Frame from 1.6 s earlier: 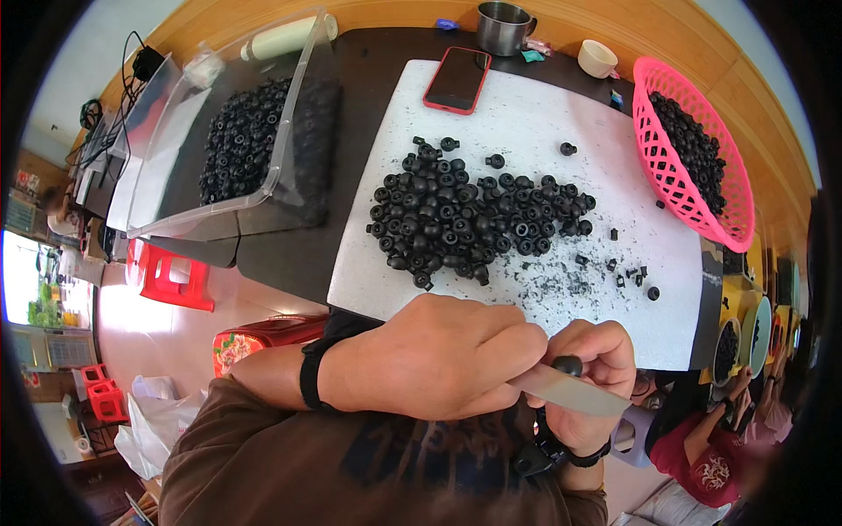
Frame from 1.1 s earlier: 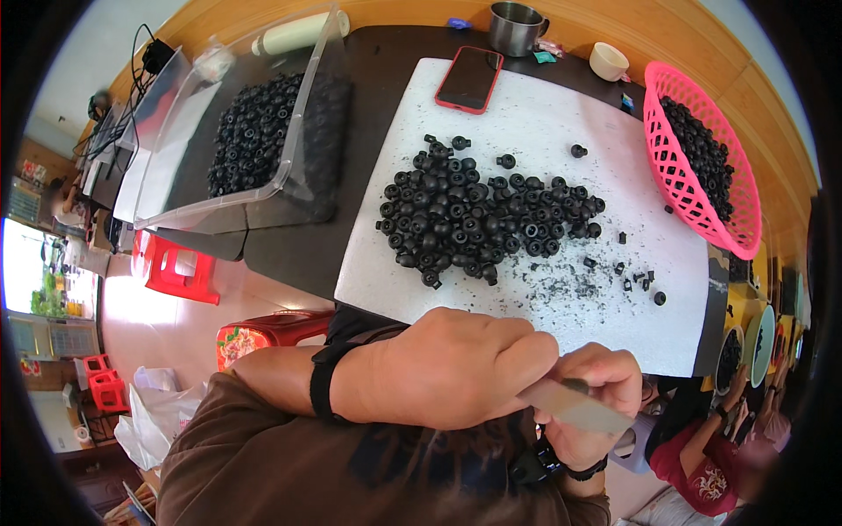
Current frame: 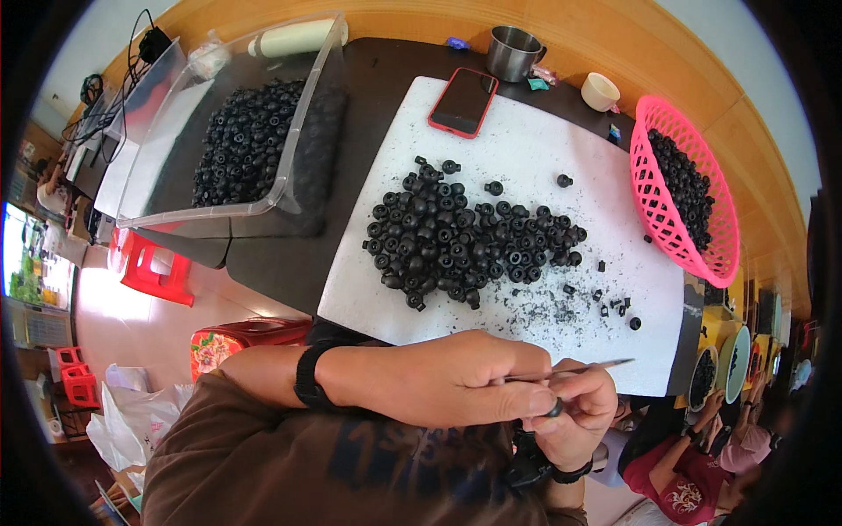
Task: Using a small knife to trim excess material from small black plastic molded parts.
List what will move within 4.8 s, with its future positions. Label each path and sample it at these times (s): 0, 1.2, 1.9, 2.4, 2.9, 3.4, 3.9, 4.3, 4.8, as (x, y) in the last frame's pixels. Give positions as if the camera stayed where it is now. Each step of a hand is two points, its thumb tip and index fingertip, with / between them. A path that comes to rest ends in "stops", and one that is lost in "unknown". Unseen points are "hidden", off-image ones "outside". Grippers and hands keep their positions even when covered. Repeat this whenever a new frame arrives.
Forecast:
small knife: (568, 371) (491, 284) (544, 367) (540, 397) (540, 396) (538, 342) (558, 354) (477, 289) (436, 280)
black plastic part: (564, 180) (560, 260) (538, 361) (540, 376) (531, 377) (542, 391) (537, 391) hidden hidden
left hand: (540, 407)/(522, 405) (479, 331)/(465, 335) (504, 388)/(502, 369) (501, 394)/(496, 366) (495, 391)/(493, 365) (487, 353)/(486, 342) (525, 390)/(507, 392) (475, 332)/(469, 352) (438, 318)/(435, 338)
right hand: (527, 426)/(553, 392) (574, 270)/(583, 254) (523, 387)/(543, 348) (535, 392)/(554, 368) (516, 388)/(547, 378) (518, 414)/(555, 378) (513, 411)/(548, 380) (707, 264)/(713, 257) (576, 268)/(586, 253)

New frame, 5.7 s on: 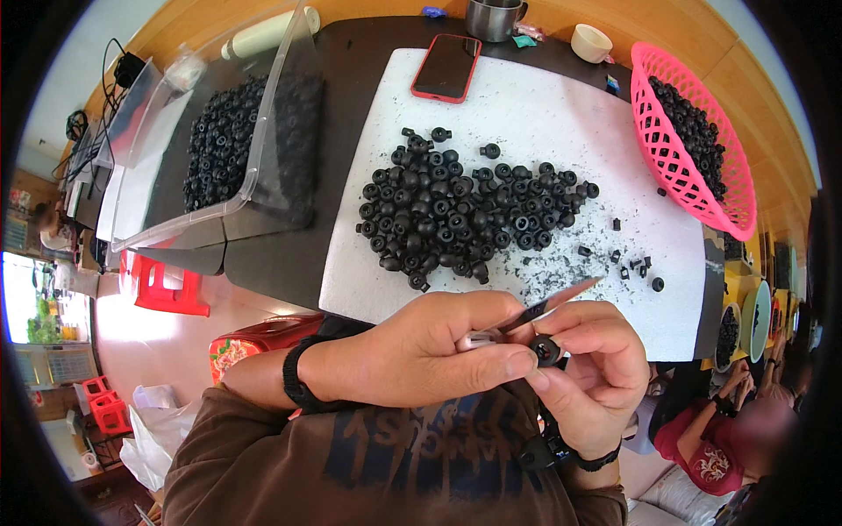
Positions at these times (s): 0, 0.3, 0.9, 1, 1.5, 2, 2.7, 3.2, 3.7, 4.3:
small knife: (539, 309) (524, 298) (537, 351) (540, 370) (552, 382) (540, 310) (545, 297) (421, 253) (418, 248) (528, 299)
black plastic part: (546, 350) (542, 340) (566, 341) (561, 352) (555, 368) (564, 404) (644, 319) hidden hidden hidden
black plastic part: hidden hidden hidden hidden hidden hidden hidden hidden (609, 194) (533, 327)
left hand: (526, 366)/(515, 356) (516, 361)/(520, 338) (503, 359)/(498, 340) (504, 361)/(502, 342) (512, 374)/(509, 351) (498, 328)/(492, 316) (534, 346)/(520, 348) (435, 299)/(429, 310) (428, 294)/(421, 307) (512, 335)/(496, 339)
right hand: (530, 375)/(559, 332) (530, 385)/(559, 328) (550, 369)/(569, 332) (550, 374)/(570, 339) (538, 383)/(570, 360) (546, 424)/(582, 384) (631, 334)/(649, 312) (664, 172)/(675, 142) (613, 207)/(609, 179) (523, 354)/(542, 312)

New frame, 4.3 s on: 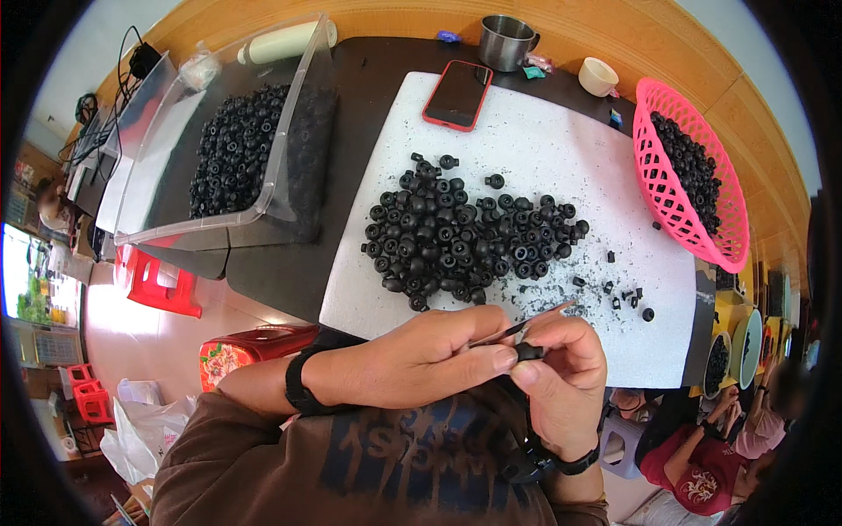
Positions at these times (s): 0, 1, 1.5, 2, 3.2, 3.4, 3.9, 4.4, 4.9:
small knife: (524, 325) (541, 377) (550, 402) (555, 405) (450, 301) (420, 288) (437, 308) (507, 321) (543, 341)
black plastic part: (528, 351) (548, 368) (557, 385) (565, 393) hidden hidden hidden hidden hidden
black plastic part: hidden hidden hidden hidden hidden hidden hidden (536, 347) (544, 365)
left hand: (507, 359)/(491, 361) (501, 381)/(504, 364) (511, 397)/(508, 375) (516, 391)/(516, 374) (448, 337)/(439, 338) (422, 324)/(414, 333) (433, 338)/(427, 337) (494, 359)/(485, 359) (520, 377)/(515, 351)
right hand: (517, 376)/(537, 338) (538, 394)/(555, 359) (540, 410)/(565, 378) (531, 449)/(554, 433) (726, 220)/(760, 206) (576, 290)/(597, 250) (525, 270)/(534, 250) (534, 372)/(539, 333) (543, 384)/(555, 351)

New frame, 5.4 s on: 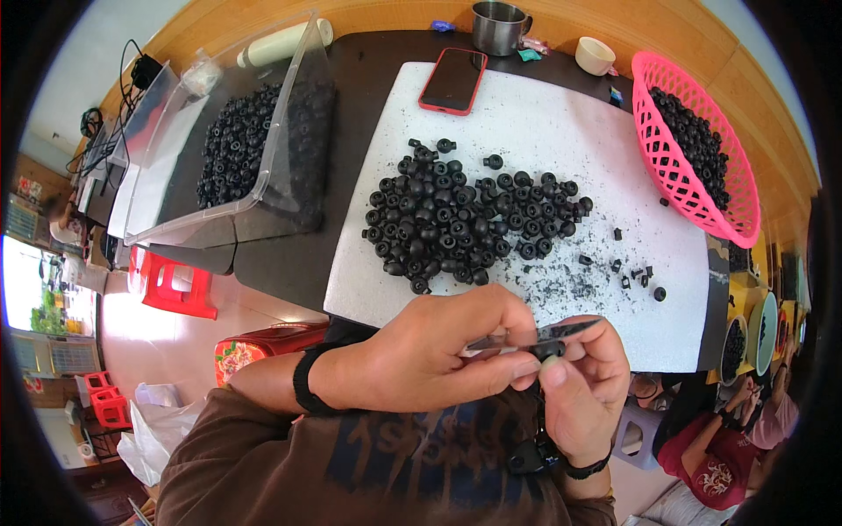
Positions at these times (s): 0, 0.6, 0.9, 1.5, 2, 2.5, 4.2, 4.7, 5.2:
small knife: (539, 335) (543, 382) (549, 386) (555, 330) (584, 328) (578, 318) (538, 299) (554, 363) (553, 384)
black plastic part: (547, 350) (552, 370) (556, 366) (590, 381) (580, 371) (573, 364) hidden hidden hidden
black plastic part: hidden hidden hidden hidden hidden hidden (552, 329) (547, 342) (557, 361)
left hand: (524, 369)/(534, 336) (512, 377)/(525, 352) (508, 373)/(514, 347) (520, 349)/(517, 333) (550, 377)/(535, 378) (543, 356)/(538, 364) (525, 342)/(516, 328) (513, 372)/(519, 351) (506, 377)/(512, 352)
right hand: (551, 368)/(555, 336) (542, 394)/(563, 359) (547, 382)/(567, 348) (585, 398)/(605, 358) (557, 392)/(592, 353) (558, 383)/(584, 351) (538, 361)/(558, 315) (539, 365)/(542, 334) (533, 386)/(567, 350)

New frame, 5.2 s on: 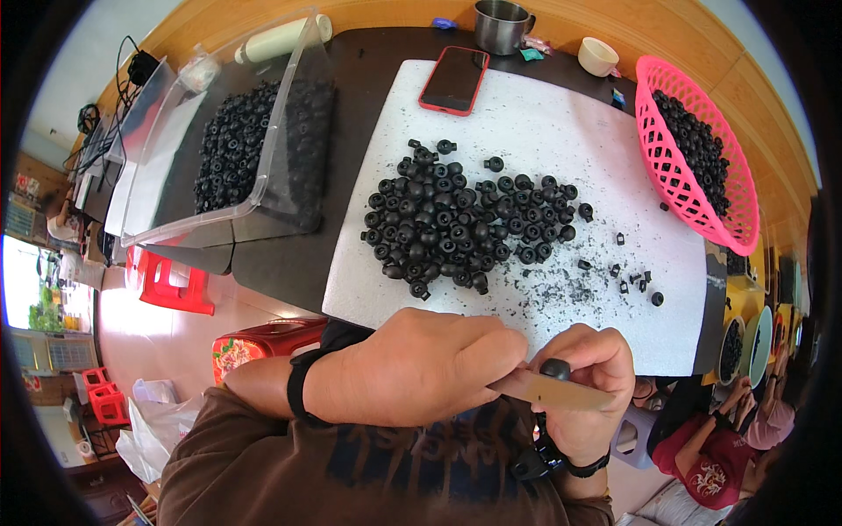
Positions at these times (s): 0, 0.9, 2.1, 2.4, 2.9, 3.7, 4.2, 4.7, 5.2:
small knife: (550, 391) (539, 318) (468, 274) (468, 281) (561, 365) (565, 383) (550, 323) (579, 321) (474, 279)
black plastic part: (555, 370) (574, 381) hidden hidden hidden hidden hidden hidden hidden
black plastic part: (585, 210) (585, 210) (585, 210) (585, 203) (554, 336) (558, 361) (583, 384) (564, 373) hidden
left hand: (504, 383)/(511, 359) (518, 348)/(507, 338) (465, 325)/(463, 340) (462, 327)/(456, 339) (516, 364)/(515, 347) (529, 375)/(523, 353) (531, 354)/(527, 359) (553, 368)/(537, 376) (474, 328)/(466, 342)
right hand: (531, 394)/(565, 358) (545, 406)/(585, 372) (616, 216)/(625, 195) (589, 215)/(596, 207) (565, 354)/(571, 326) (543, 384)/(572, 344) (563, 412)/(600, 369) (549, 394)/(582, 364) (695, 163)/(709, 146)

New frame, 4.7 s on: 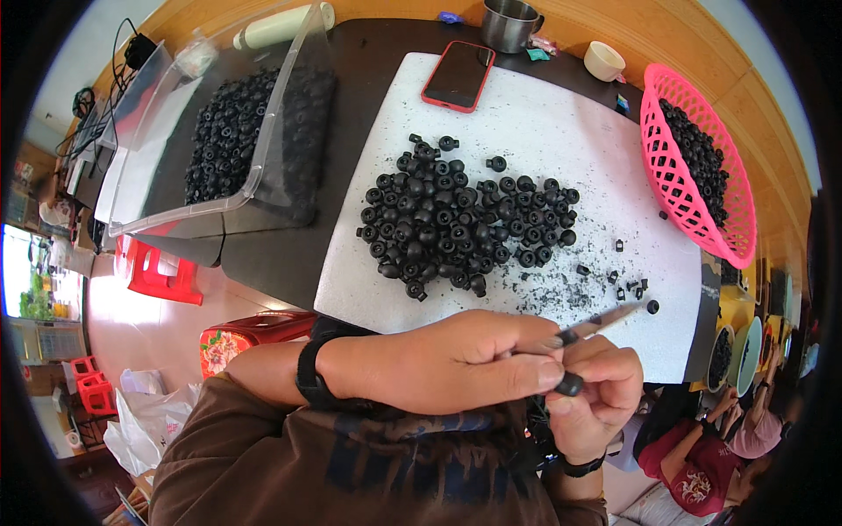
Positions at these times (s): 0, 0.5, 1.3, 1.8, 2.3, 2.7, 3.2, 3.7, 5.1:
small knife: (581, 330) (476, 282) (471, 276) (497, 336) (540, 361) (545, 369) (519, 353) (506, 355) (548, 326)
black plastic part: hidden hidden (594, 246) (534, 350) (539, 377) (543, 381) (545, 371) (551, 375) (584, 410)
left hand: (555, 377)/(537, 384) (474, 333)/(465, 347) (464, 316)/(460, 332) (512, 368)/(504, 349) (516, 394)/(512, 373) (518, 401)/(518, 382) (524, 384)/(516, 374) (512, 373)/(506, 368) (517, 350)/(512, 343)
right hand: (549, 403)/(583, 372) (699, 176)/(714, 159) (600, 261)/(601, 220) (534, 363)/(543, 336) (528, 397)/(551, 364) (531, 404)/(548, 369) (549, 385)/(553, 354) (534, 397)/(562, 368) (537, 420)/(609, 397)

